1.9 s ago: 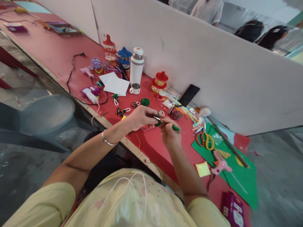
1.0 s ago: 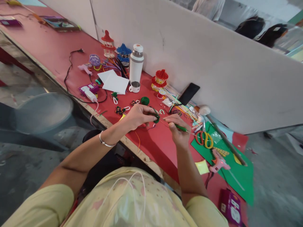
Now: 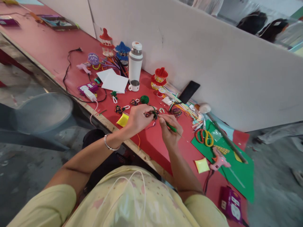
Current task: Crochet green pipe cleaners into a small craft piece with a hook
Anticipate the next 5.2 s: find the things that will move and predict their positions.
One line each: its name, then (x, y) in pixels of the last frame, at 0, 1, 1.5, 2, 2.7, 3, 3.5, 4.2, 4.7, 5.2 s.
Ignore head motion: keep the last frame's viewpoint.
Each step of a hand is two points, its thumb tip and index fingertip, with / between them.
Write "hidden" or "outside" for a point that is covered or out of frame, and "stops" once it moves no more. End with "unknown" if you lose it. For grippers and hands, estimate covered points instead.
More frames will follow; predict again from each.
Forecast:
green-handled crochet hook: (170, 127) (163, 133) (163, 133) (164, 133) (164, 133) (164, 133) (164, 133) (164, 133) (165, 132) (173, 129)
left hand: (153, 114)/(156, 114) (156, 109)/(156, 111) (155, 113)/(154, 109) (157, 112)/(154, 110) (154, 109)/(154, 110) (153, 109)/(155, 109) (154, 111)/(154, 113) (152, 109)/(154, 112) (159, 114)/(158, 110) (158, 116)/(159, 110)
right hand: (160, 120)/(158, 117) (155, 122)/(153, 118) (155, 122)/(153, 118) (155, 123)/(152, 120) (155, 123)/(153, 120) (154, 124)/(153, 121) (155, 122)/(154, 119) (155, 123)/(153, 119) (156, 123)/(156, 119) (160, 125)/(159, 120)

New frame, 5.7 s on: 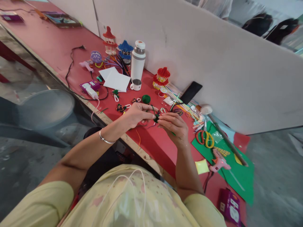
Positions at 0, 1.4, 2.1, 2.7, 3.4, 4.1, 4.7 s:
green-handled crochet hook: (170, 131) (177, 132) (183, 126) (177, 124) (178, 123) (175, 121) (175, 121)
right hand: (160, 125)/(157, 123) (163, 126)/(160, 123) (173, 120)/(168, 121) (170, 119)/(165, 117) (170, 123)/(166, 118) (171, 118)/(166, 115) (173, 119)/(168, 116)

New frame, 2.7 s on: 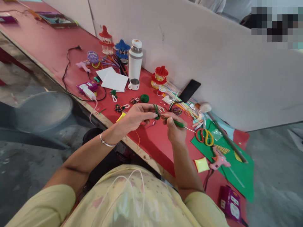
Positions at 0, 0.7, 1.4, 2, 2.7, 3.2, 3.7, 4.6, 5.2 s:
green-handled crochet hook: (176, 123) (177, 122) (174, 120) (174, 120) (169, 117) (170, 117) (174, 120) (173, 119) (175, 122)
left hand: (159, 116)/(161, 109) (159, 118)/(161, 112) (159, 115)/(159, 109) (159, 114)/(156, 114) (161, 114)/(159, 113) (160, 112)/(159, 112) (161, 111)/(158, 110) (160, 113)/(158, 112) (156, 116)/(155, 113)
right hand: (168, 118)/(164, 116) (169, 122)/(164, 118) (169, 117)/(164, 114) (171, 118)/(166, 115) (172, 110)/(167, 113) (172, 110)/(167, 113) (172, 111)/(167, 113) (172, 113)/(167, 114) (168, 121)/(166, 118)

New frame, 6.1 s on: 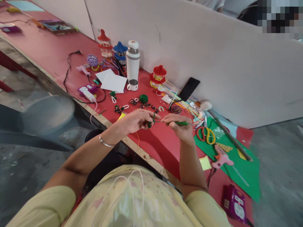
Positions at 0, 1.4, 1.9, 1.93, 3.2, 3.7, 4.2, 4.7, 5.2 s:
green-handled crochet hook: (179, 124) (169, 119) (170, 117) (170, 117) (170, 117) (169, 116) (174, 118) stops
small green crocheted piece: (151, 122) (154, 116) (155, 115) (155, 115) (156, 117) (158, 115) (164, 115) (167, 117) (163, 117)
left hand: (152, 121)/(158, 119) (157, 120)/(158, 106) (160, 123)/(158, 105) (160, 122)/(158, 105) (159, 120)/(157, 109) (144, 107)/(143, 109) (167, 117)/(163, 116) (168, 116)/(164, 117) (165, 116)/(163, 114)
right hand: (168, 124)/(164, 122) (163, 114)/(160, 112) (159, 114)/(162, 113) (160, 114)/(162, 113) (160, 113)/(162, 112) (160, 111)/(163, 111) (167, 112)/(168, 112) (168, 115)/(170, 114) (172, 114)/(167, 114)

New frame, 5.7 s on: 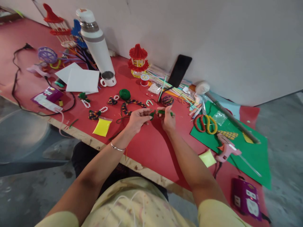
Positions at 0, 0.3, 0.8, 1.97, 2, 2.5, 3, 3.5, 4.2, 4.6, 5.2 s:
small green crocheted piece: (151, 115) (149, 112) (148, 111) (136, 125) (135, 125) (118, 134) (112, 133) (109, 135) (109, 139) (112, 140) (113, 140)
red and yellow handled scissors: (205, 121) (205, 121) (205, 121) (205, 121) (205, 121) (204, 118) (194, 135) (139, 151) (138, 147) (139, 146) (141, 146)
left hand: (153, 117)/(151, 110) (150, 113)/(148, 107) (151, 111)/(148, 107) (140, 122)/(137, 121) (139, 122)/(137, 121) (125, 130)/(126, 124) (114, 116)/(126, 120) (111, 118)/(120, 121) (121, 131)/(122, 130) (122, 128)/(121, 135) (123, 134)/(125, 132)
right hand: (169, 105)/(158, 109) (174, 103)/(161, 110) (161, 106)/(158, 114) (149, 126)/(144, 114) (153, 125)/(149, 115) (199, 123)/(208, 117) (193, 136)/(182, 125) (140, 142)/(130, 147) (137, 141)/(132, 149) (138, 141)/(132, 149) (140, 141)/(135, 148)

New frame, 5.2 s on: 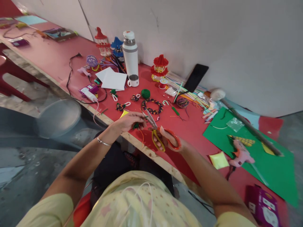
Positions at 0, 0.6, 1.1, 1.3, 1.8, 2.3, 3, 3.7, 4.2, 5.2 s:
small green crocheted piece: (137, 125) (139, 127) (141, 129) (141, 128) (143, 124) (155, 120) (168, 116) stops
red and yellow handled scissors: (160, 132) (160, 132) (162, 132) (161, 132) (191, 120) (209, 124) stops
left hand: (145, 121)/(146, 121) (150, 120)/(148, 124) (150, 122)/(150, 123) (152, 119)/(150, 123) (155, 114)/(154, 115) (156, 103)/(156, 105) unknown
right hand: (160, 127)/(153, 135) (162, 127)/(152, 132) (163, 126)/(154, 133) (163, 125)/(153, 133) (184, 119)/(184, 114) (173, 120)/(173, 116) (168, 117)/(166, 115) (172, 112)/(171, 117) (175, 112)/(171, 112) (172, 113)/(170, 115)

